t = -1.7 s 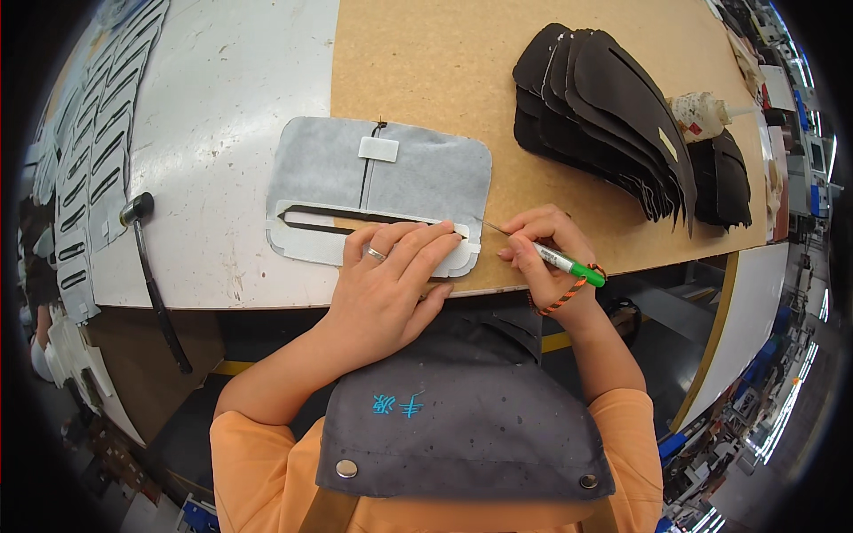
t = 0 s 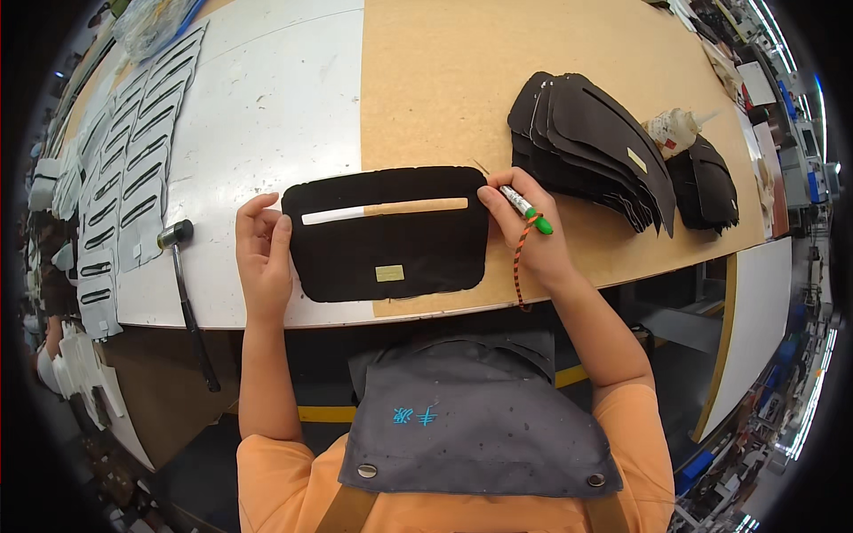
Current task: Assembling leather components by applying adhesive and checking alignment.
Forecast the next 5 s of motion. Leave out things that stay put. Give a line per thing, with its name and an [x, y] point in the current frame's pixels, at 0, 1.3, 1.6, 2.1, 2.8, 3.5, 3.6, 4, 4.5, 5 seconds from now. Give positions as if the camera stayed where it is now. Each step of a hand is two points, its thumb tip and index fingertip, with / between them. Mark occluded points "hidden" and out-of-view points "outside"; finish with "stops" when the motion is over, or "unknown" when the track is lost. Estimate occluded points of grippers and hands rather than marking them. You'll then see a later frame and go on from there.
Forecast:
green and white awl with cord: [517, 201] [515, 185] [519, 173] [546, 290] [516, 332] [549, 244] [559, 261] [500, 317] [512, 328] [537, 225]
black slotted leather panel with grey backing: [386, 237] [391, 220] [370, 191] [391, 255] [394, 264] [393, 263] [393, 261] [390, 261] [407, 265] [400, 250]
left hand: [286, 217]/[278, 195] [291, 212]/[284, 189] [254, 200]/[243, 176] [329, 267]/[335, 254] [453, 321]/[466, 294] [452, 321]/[466, 293] [451, 320]/[466, 292] [452, 321]/[464, 282] [420, 330]/[411, 262] [304, 231]/[301, 196]
right hand: [482, 190]/[484, 194] [481, 172]/[485, 171] [482, 157]/[484, 154] [517, 272]/[503, 253] [482, 315]/[485, 302] [512, 251]/[504, 258] [521, 251]/[509, 255] [477, 304]/[479, 288] [489, 313]/[491, 301] [501, 201]/[499, 210]

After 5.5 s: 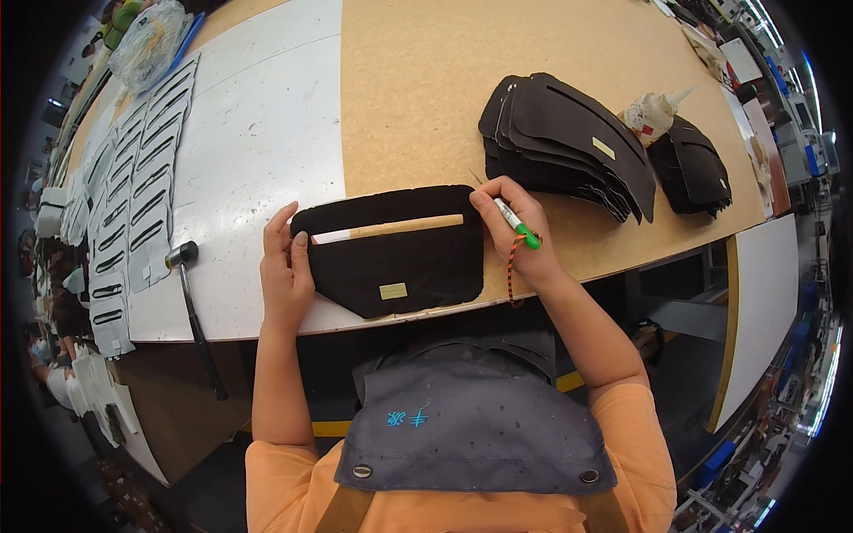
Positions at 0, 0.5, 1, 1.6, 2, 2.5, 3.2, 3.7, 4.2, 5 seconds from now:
green and white awl with cord: [510, 216] [595, 237] [696, 180] [699, 210] [674, 238] [563, 249] [488, 197] [512, 257] [496, 306] [497, 272]
black slotted leather panel with grey backing: [391, 251] [425, 225] [582, 123] stops
black slotted leather panel with grey backing: [149, 253] [149, 253] [149, 253] [152, 248] [150, 245] [319, 253] [362, 270] stops
left hand: [299, 235]/[294, 203] [249, 245]/[236, 202] [189, 256]/[188, 242] [174, 259]/[169, 252] [171, 265]/[166, 258] [368, 289]/[376, 259] [418, 281]/[431, 255] [414, 279]/[429, 258] [414, 278]/[428, 256] [415, 286]/[432, 251]
right hand: [474, 195]/[476, 208] [571, 166]/[575, 165] [695, 146]/[695, 142] [690, 161]/[684, 142] [661, 192]/[657, 167] [513, 230]/[510, 197] [454, 210]/[456, 222] [465, 264]/[468, 257] [463, 283]/[462, 277] [456, 266]/[459, 257]

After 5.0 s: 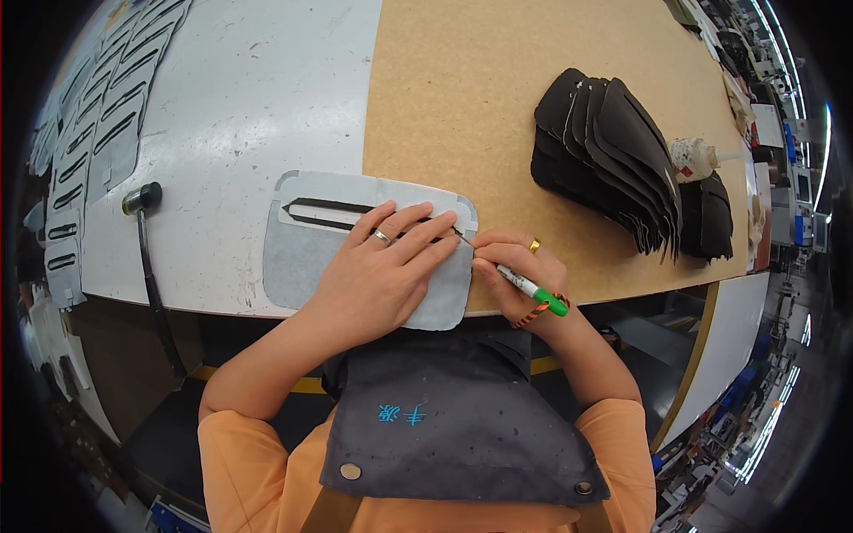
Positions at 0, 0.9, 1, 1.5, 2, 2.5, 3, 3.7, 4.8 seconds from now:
green and white awl with cord: [520, 281] [538, 231] [536, 232] [564, 231] [559, 251] [527, 236] [503, 354] [517, 335] [545, 253]
black slotted leather panel with grey backing: [369, 249] [371, 248] [371, 248] [402, 264] [390, 211] stops
left hand: [419, 274]/[449, 240] [421, 272]/[447, 237] [421, 269]/[448, 233] [382, 211]/[389, 170] [328, 257]/[343, 256] [427, 291]/[447, 275] [428, 290]/[445, 275] [423, 291]/[443, 279] [425, 294]/[452, 265]
right hand: [474, 263]/[482, 255] [491, 224]/[489, 230] [489, 227]/[487, 232] [506, 224]/[504, 219] [510, 250]/[500, 242] [487, 244]/[479, 250] [473, 315]/[475, 312] [485, 305]/[487, 300] [505, 247]/[496, 254]

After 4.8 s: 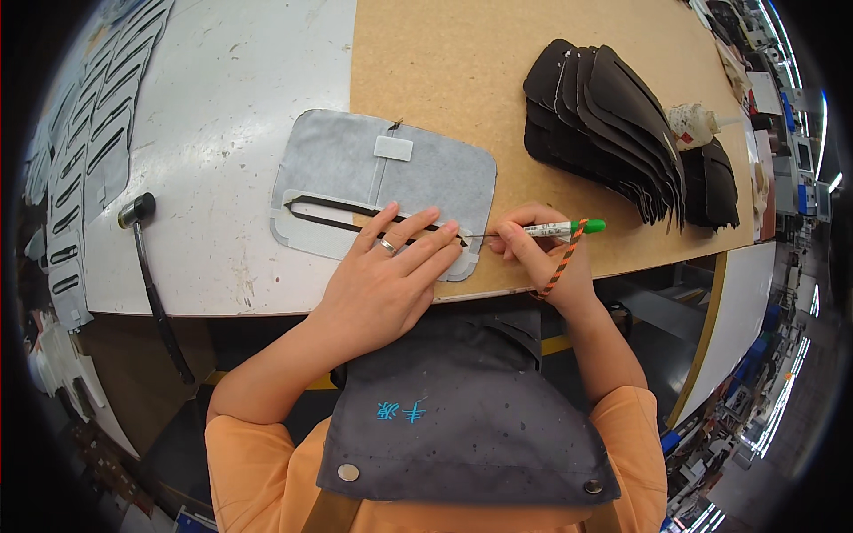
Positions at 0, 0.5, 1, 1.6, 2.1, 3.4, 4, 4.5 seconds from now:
green and white awl with cord: [546, 229] [494, 298] [527, 327] [529, 187] [530, 185] [749, 225] [674, 259] [536, 207]
black slotted leather panel with grey backing: [384, 195] [383, 193] [401, 218] [374, 215] [386, 209] [635, 115] stops
black slotted leather panel with grey backing: [107, 169] [107, 169] [107, 169] [107, 169] [107, 169] [103, 168] [147, 97] [368, 245]
left hand: [426, 279]/[451, 248] [426, 275]/[456, 233] [340, 276]/[340, 220] [265, 188]/[260, 152] [277, 184]/[273, 149] [131, 164]/[128, 155] [157, 149]/[156, 126] [434, 321]/[446, 290]
right hand: [505, 226]/[496, 234] [464, 289]/[471, 268] [478, 304]/[485, 298] [484, 165]/[488, 174] [492, 160]/[496, 168] [751, 188]/[745, 171] [657, 207]/[657, 172] [491, 208]/[483, 219]

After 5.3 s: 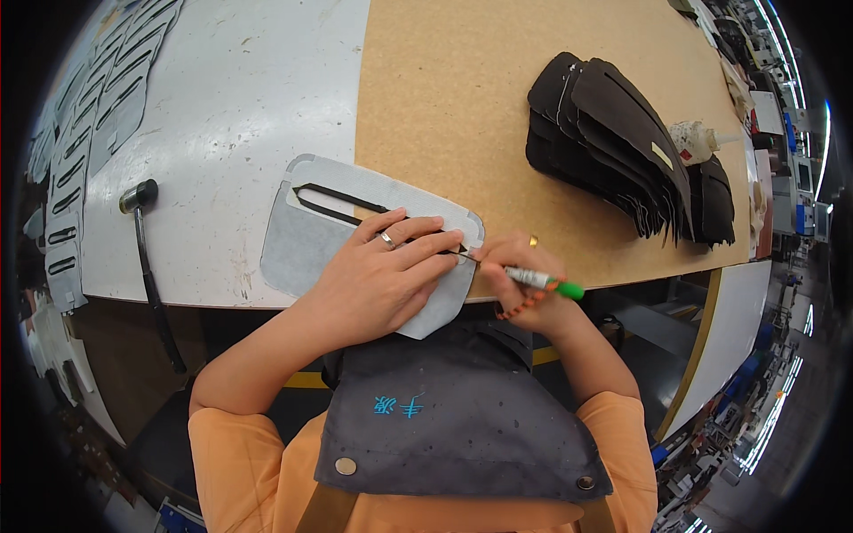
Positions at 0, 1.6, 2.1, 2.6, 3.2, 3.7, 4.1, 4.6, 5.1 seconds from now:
green and white awl with cord: [529, 277] [528, 303] [527, 294] [545, 234] [581, 225] [553, 264] [540, 245] [531, 232] [520, 341]
black slotted leather panel with grey backing: [372, 244] [373, 254] [372, 253] [374, 254] [408, 261] [396, 201] [389, 214] stops
left hand: [428, 282]/[453, 261] [432, 288]/[452, 256] [428, 288]/[458, 255] [432, 285]/[457, 246] [372, 217]/[372, 184] [353, 283]/[371, 269] [419, 298]/[432, 277] [429, 291]/[453, 277] [436, 285]/[449, 273]
right hand: [479, 266]/[487, 264] [483, 284]/[491, 274] [483, 272]/[488, 265] [498, 235]/[499, 238] [526, 223]/[520, 217] [505, 253]/[494, 247] [499, 242]/[485, 252] [489, 243]/[485, 253] [480, 316]/[486, 307]

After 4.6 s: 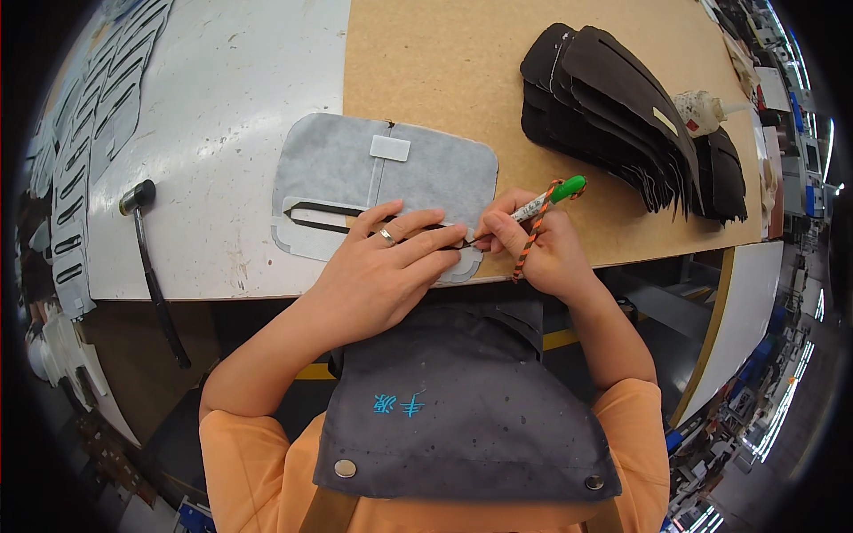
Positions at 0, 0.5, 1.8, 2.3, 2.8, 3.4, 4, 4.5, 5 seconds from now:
green and white awl with cord: [532, 208] [526, 324] [535, 282] [566, 228] [515, 267] [505, 279] [543, 189] [529, 179] [530, 174]
black slotted leather panel with grey backing: [384, 197] [384, 197] [384, 198] [385, 197] [383, 197] [380, 199] [370, 216] [372, 201] [377, 192]
left hand: [429, 274]/[452, 258] [436, 267]/[448, 255] [439, 278]/[455, 251] [435, 273]/[459, 237] [429, 269]/[449, 237] [424, 285]/[447, 254] [250, 179]/[243, 145] [263, 169]/[258, 142] [270, 166]/[266, 138]
right hand: [488, 221]/[484, 233] [484, 299]/[489, 289] [488, 264]/[491, 258] [518, 222]/[515, 225] [485, 247]/[481, 233] [472, 271]/[471, 254] [496, 160]/[487, 172] [481, 153]/[478, 170] [489, 150]/[486, 159]

